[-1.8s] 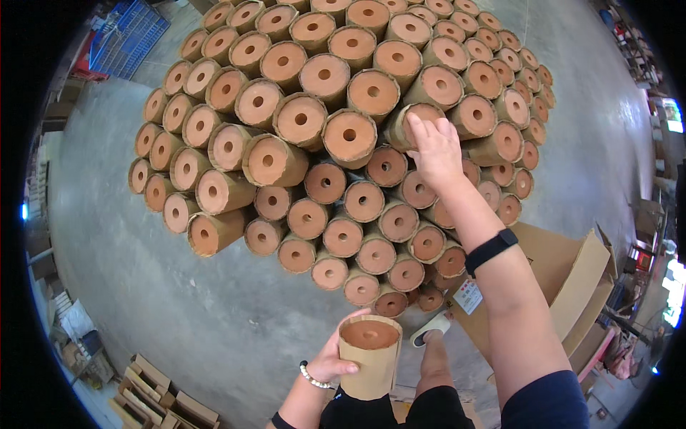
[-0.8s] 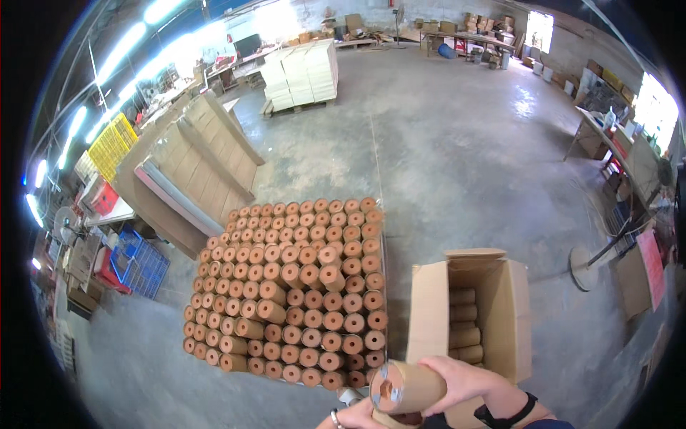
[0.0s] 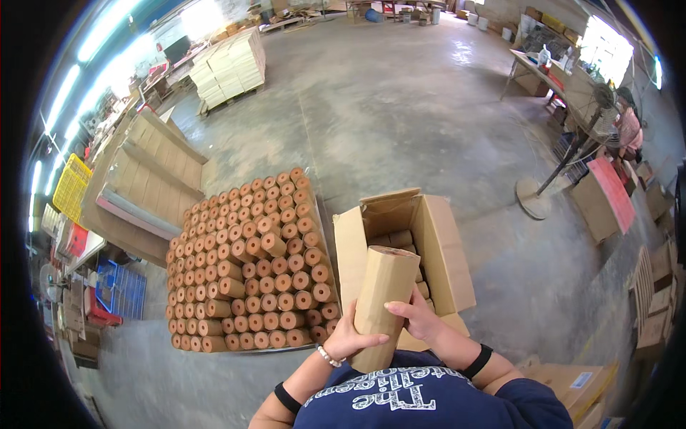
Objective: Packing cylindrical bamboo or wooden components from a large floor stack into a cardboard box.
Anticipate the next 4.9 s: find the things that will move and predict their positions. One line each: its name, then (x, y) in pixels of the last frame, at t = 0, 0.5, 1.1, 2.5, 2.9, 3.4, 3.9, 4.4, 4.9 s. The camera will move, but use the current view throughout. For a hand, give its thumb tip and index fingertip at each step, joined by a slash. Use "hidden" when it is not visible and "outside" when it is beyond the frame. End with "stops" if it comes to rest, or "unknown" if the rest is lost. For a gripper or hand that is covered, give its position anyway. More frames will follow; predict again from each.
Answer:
paper-wrapped clay cylinder: (376, 338) (347, 344) (389, 308) (399, 272) hidden hidden hidden hidden hidden
paper-wrapped clay cylinder: (389, 279) (358, 287) (395, 264) (416, 261) (411, 256) hidden hidden hidden hidden
left hand: (385, 337)/(369, 300) (348, 314)/(347, 306) (383, 274)/(379, 285) (348, 370)/(347, 370) (347, 370)/(345, 371) (340, 358)/(338, 358) (264, 331)/(265, 330) (256, 340)/(257, 339) (263, 323)/(264, 322)
right hand: (388, 304)/(388, 276) (349, 310)/(362, 287) (393, 273)/(394, 274) (404, 264)/(415, 268) (390, 268)/(393, 261) (399, 251)/(399, 245) (277, 313)/(280, 299) (251, 281)/(250, 274) (277, 248)/(276, 232)

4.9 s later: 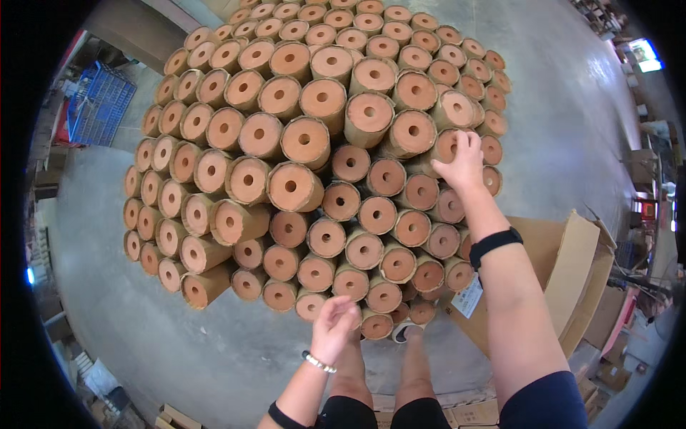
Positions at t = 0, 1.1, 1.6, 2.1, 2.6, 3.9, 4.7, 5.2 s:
paper-wrapped clay cylinder: (444, 152) (330, 339) (378, 349) (526, 353) (571, 307) hidden hidden hidden
paper-wrapped clay cylinder: (411, 134) (416, 150) (446, 228) (579, 294) (597, 284) hidden hidden hidden
paper-wrapped clay cylinder: (454, 110) (454, 110) (454, 110) (454, 110) (454, 110) (454, 110) (445, 116) (400, 287)
left hand: (353, 310)/(349, 298) (318, 357)/(330, 312) (384, 371)/(363, 315) (541, 363)/(522, 313) (588, 317)/(582, 290) (499, 327)/(496, 316) (300, 304)/(300, 296) (389, 312)/(375, 250)
right hand: (439, 164)/(458, 136) (425, 176)/(439, 136) (457, 249)/(435, 230) (569, 320)/(552, 288) (593, 297)/(578, 285) (613, 287)/(612, 281) (436, 118)/(464, 87) (426, 292)/(398, 233)

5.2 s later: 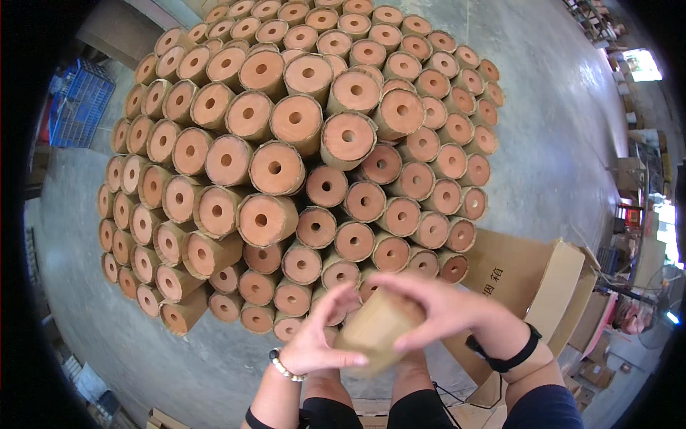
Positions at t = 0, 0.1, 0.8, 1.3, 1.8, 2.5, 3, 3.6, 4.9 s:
paper-wrapped clay cylinder: (377, 330) (359, 355) (337, 356) (383, 352) (474, 384) (562, 332) (520, 254) hidden hidden
paper-wrapped clay cylinder: (399, 114) (399, 114) (397, 128) (439, 188) (517, 318) (581, 308) (540, 261) hidden hidden
paper-wrapped clay cylinder: (347, 140) (347, 140) (347, 140) (347, 140) (347, 140) (347, 140) (347, 140) (347, 140) (310, 380)
left hand: (365, 356)/(351, 288) (367, 383)/(367, 298) (329, 370)/(338, 323) (394, 375)/(371, 310) (491, 384)/(467, 328) (557, 344)/(540, 323) (497, 352)/(481, 338) (445, 364)/(439, 348) (280, 397)/(305, 333)
right hand: (403, 343)/(376, 277) (378, 369)/(339, 316) (410, 155)/(420, 117) (442, 198)/(429, 185) (512, 349)/(493, 311) (576, 322)/(564, 308) (532, 257)/(521, 258) (629, 289)/(631, 278) (316, 101)/(331, 59)

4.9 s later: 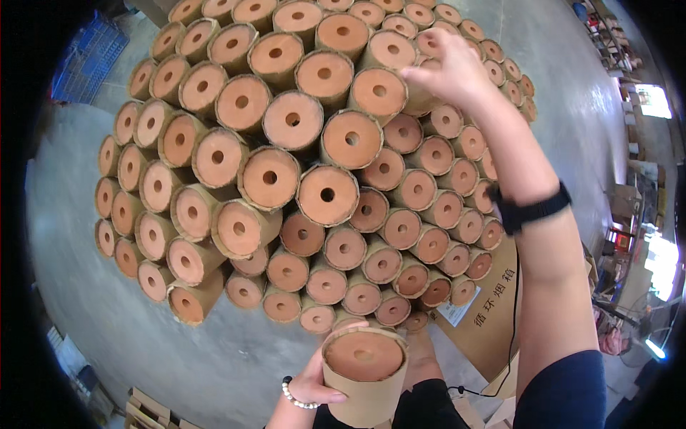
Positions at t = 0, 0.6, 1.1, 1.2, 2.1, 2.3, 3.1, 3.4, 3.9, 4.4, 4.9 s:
paper-wrapped clay cylinder: (364, 375) (374, 383) (434, 377) (451, 393) (509, 377) (512, 366) (481, 271) hidden hidden hidden (479, 274)
paper-wrapped clay cylinder: (424, 88) (431, 123) (501, 275) (514, 321) (558, 346) (558, 337) (523, 282) (526, 284) (531, 287) (536, 289) (536, 289)
left hand: (344, 398)/(357, 325) (363, 401)/(374, 341) (463, 394)/(443, 339) (481, 397)/(464, 346) (556, 364)/(539, 336) (549, 351)/(540, 326) (547, 346)/(544, 331) (537, 347)/(532, 331) (509, 343)/(497, 328) (517, 345)/(515, 332) (524, 345)/(522, 333)
right hand: (400, 85)/(419, 48) (438, 150)/(447, 112) (538, 298)/(498, 272) (543, 338)/(508, 309) (554, 361)/(538, 348) (555, 349)/(542, 340) (520, 278)/(510, 272) (524, 292)/(512, 288) (524, 311)/(512, 309) (527, 289)/(513, 284) (506, 280)/(497, 277)

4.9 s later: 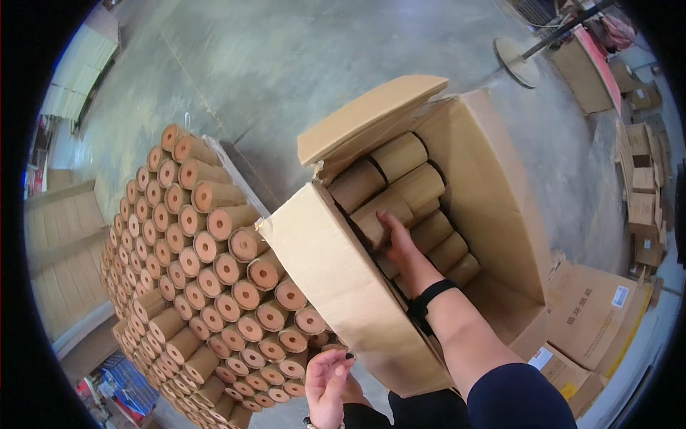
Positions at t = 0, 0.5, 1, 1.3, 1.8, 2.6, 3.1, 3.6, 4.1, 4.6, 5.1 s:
paper-wrapped clay cylinder: (381, 218) (377, 218) (460, 401) hidden hidden hidden hidden hidden hidden hidden hidden
left hand: (342, 370)/(338, 353) (317, 396)/(314, 381) outside unknown
right hand: (383, 215)/(380, 216) (374, 209)/(382, 215) (465, 424)/(451, 363) unknown

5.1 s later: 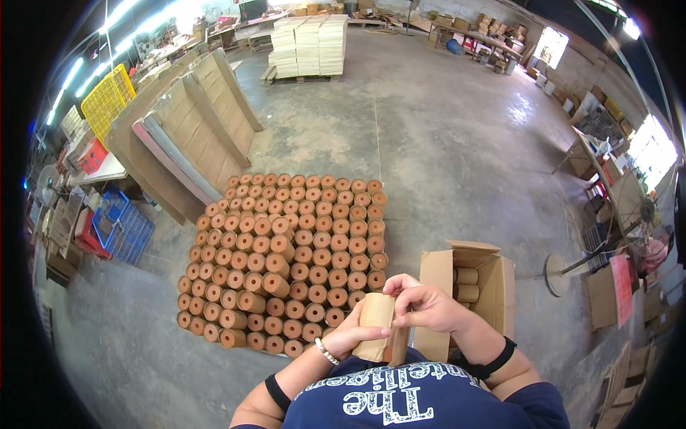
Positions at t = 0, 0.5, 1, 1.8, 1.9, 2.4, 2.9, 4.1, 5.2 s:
paper-wrapped clay cylinder: (383, 328) (393, 335) (396, 336) (424, 327) (442, 325) (442, 306) hidden hidden hidden
paper-wrapped clay cylinder: hidden hidden hidden hidden hidden hidden hidden (280, 284) (249, 346)
left hand: (385, 328)/(385, 301) (386, 345)/(383, 298) (395, 344)/(382, 299) (420, 315)/(418, 299) (429, 313)/(426, 300) (375, 337)/(375, 344) (368, 363)/(365, 370) (262, 341)/(260, 336) (256, 357)/(243, 338)
right hand: (397, 324)/(403, 318) (390, 324)/(397, 320) (389, 306)/(390, 288) (429, 325)/(425, 315) (449, 323)/(439, 317) (446, 301)/(441, 303) (447, 297)/(433, 301) (282, 295)/(282, 282) (269, 312)/(256, 296)

